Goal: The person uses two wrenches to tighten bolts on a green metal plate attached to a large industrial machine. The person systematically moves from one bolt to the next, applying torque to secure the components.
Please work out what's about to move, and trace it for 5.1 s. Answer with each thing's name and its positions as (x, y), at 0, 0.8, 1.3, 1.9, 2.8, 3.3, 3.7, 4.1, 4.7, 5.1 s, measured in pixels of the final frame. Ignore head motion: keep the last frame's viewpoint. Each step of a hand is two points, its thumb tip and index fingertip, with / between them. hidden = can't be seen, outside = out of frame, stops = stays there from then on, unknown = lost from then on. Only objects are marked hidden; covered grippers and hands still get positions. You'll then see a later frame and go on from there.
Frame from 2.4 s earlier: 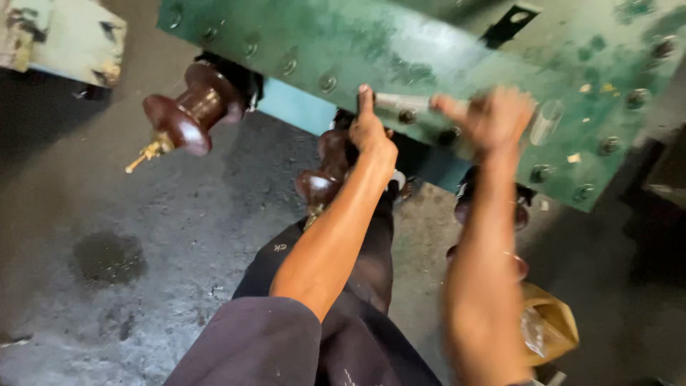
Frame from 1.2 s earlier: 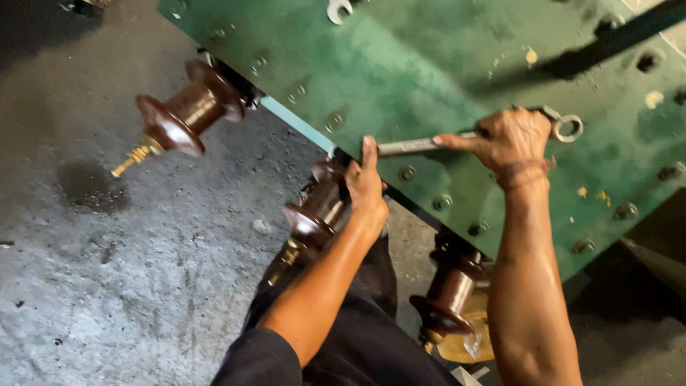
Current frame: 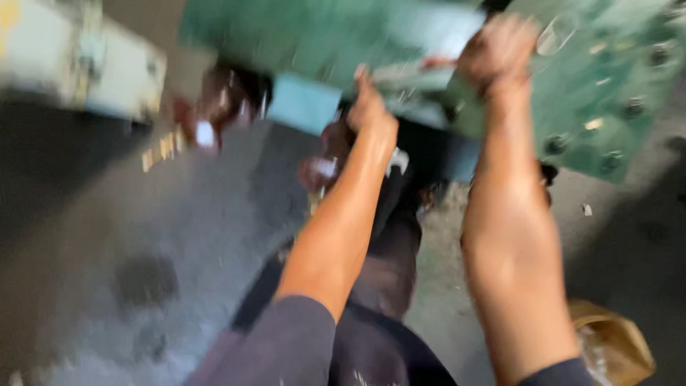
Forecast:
long ring spanner: (461, 60) (466, 120) (441, 149) (354, 139) (305, 128) (300, 121) (304, 118) (302, 118) (313, 121) (323, 88)
double open-ended spanner: (394, 152) (359, 149) (304, 120) (319, 107) (317, 97) (295, 94) (278, 92) (278, 91) (278, 87) (274, 83)
left hand: (355, 67)/(372, 84) (365, 113)/(372, 113) (298, 87)/(308, 86) (321, 74)/(324, 79) (321, 61)/(324, 61) (315, 50)/(317, 57) (302, 56)/(308, 65) (297, 56)/(300, 58) (295, 48)/(302, 49) (292, 24)/(299, 46)
right hand: (430, 59)/(487, 47) (460, 121)/(480, 154) (427, 165)/(433, 192) (341, 162)/(351, 194) (292, 125)/(309, 127) (299, 117)/(314, 115) (302, 122)/(316, 116) (306, 118)/(319, 109) (315, 119)/(327, 105) (326, 114)/(333, 98)

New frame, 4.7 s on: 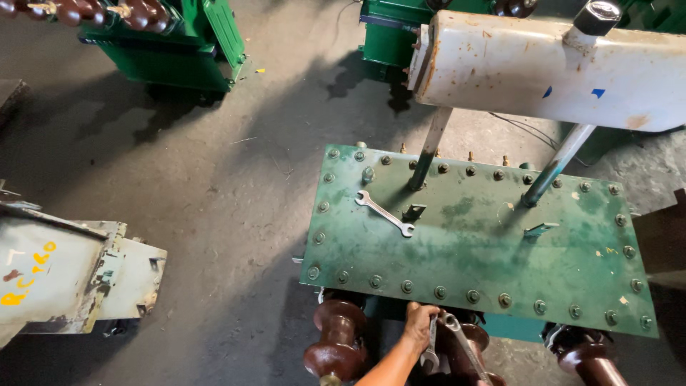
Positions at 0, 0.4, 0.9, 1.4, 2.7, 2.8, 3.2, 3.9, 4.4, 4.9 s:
long ring spanner: (472, 357) (482, 327) (490, 298) (451, 328) (485, 282) (481, 277) (485, 321) (482, 272) (509, 285) (532, 283)
double open-ended spanner: (432, 339) (427, 337) (421, 338) (418, 328) hidden hidden hidden hidden (427, 362) (450, 342)
left hand: (435, 302)/(438, 300) (432, 286)/(429, 297) (427, 297)/(423, 300) (422, 292)/(420, 299) (424, 287)/(417, 293) (424, 286)/(418, 294) (429, 287)/(424, 294) (428, 291)/(423, 299) (439, 296)/(415, 308) (463, 294)/(441, 296)
right hand: (475, 355)/(474, 337) (506, 350)/(497, 333) (484, 298)/(501, 298) (467, 326)/(478, 330) (465, 289)/(490, 288) (462, 282)/(489, 282) (476, 322)/(481, 320) (468, 288)/(488, 278) (487, 295)/(512, 290) (518, 293)/(541, 288)

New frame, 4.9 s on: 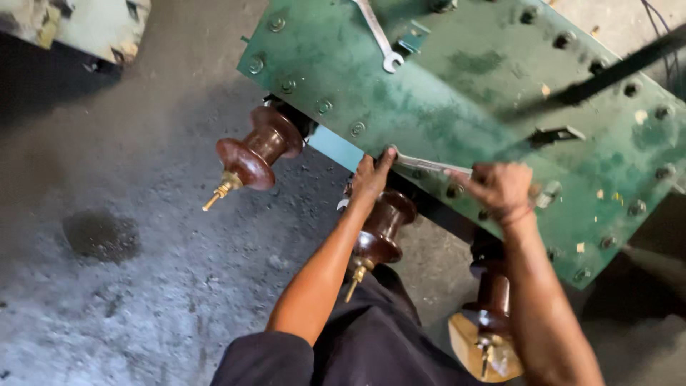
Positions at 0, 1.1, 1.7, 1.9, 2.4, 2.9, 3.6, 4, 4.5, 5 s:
long ring spanner: (472, 175) (470, 171) (458, 88) (450, 82) (455, 138) (461, 101) (476, 127) (499, 150) (494, 127) (469, 83)
double open-ended spanner: (358, 191) (355, 172) (347, 151) (347, 152) (345, 160) (350, 167) (359, 170) (388, 164) (361, 165) (356, 159)
left hand: (395, 152)/(379, 151) (394, 133)/(370, 127) (376, 103)/(362, 105) (374, 99)/(361, 105) (377, 106)/(362, 115) (392, 131)/(373, 126) (391, 117)/(380, 124) (397, 153)/(400, 151) (408, 126)/(395, 130) (398, 115)/(379, 117)
right hand: (449, 177)/(478, 186) (446, 169)/(472, 179) (437, 90)/(471, 89) (434, 91)/(472, 88) (436, 130)/(462, 145) (444, 119)/(477, 105) (445, 124)/(485, 127) (481, 149)/(518, 165) (465, 133)/(499, 135) (454, 97)/(490, 85)

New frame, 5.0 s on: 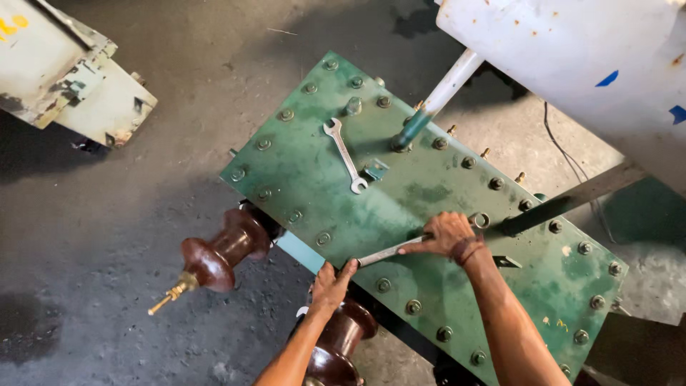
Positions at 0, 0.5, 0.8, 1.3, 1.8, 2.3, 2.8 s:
long ring spanner: (418, 241) (430, 248) (417, 303) (407, 222) (433, 239) (410, 312) (404, 266)
double open-ended spanner: (315, 302) (315, 299) (314, 296) (314, 292) (346, 300) hidden hidden
left hand: (356, 263)/(341, 261) (349, 255)/(342, 262) (352, 257)/(345, 247) (348, 253)/(341, 261) (356, 271)/(341, 283) (336, 281)/(332, 281) (329, 266)/(324, 273)
right hand: (404, 254)/(438, 243) (409, 259)/(438, 246) (410, 298)/(429, 310) (389, 232)/(424, 220) (407, 257)/(436, 233) (395, 311)/(425, 322) (386, 271)/(420, 274)

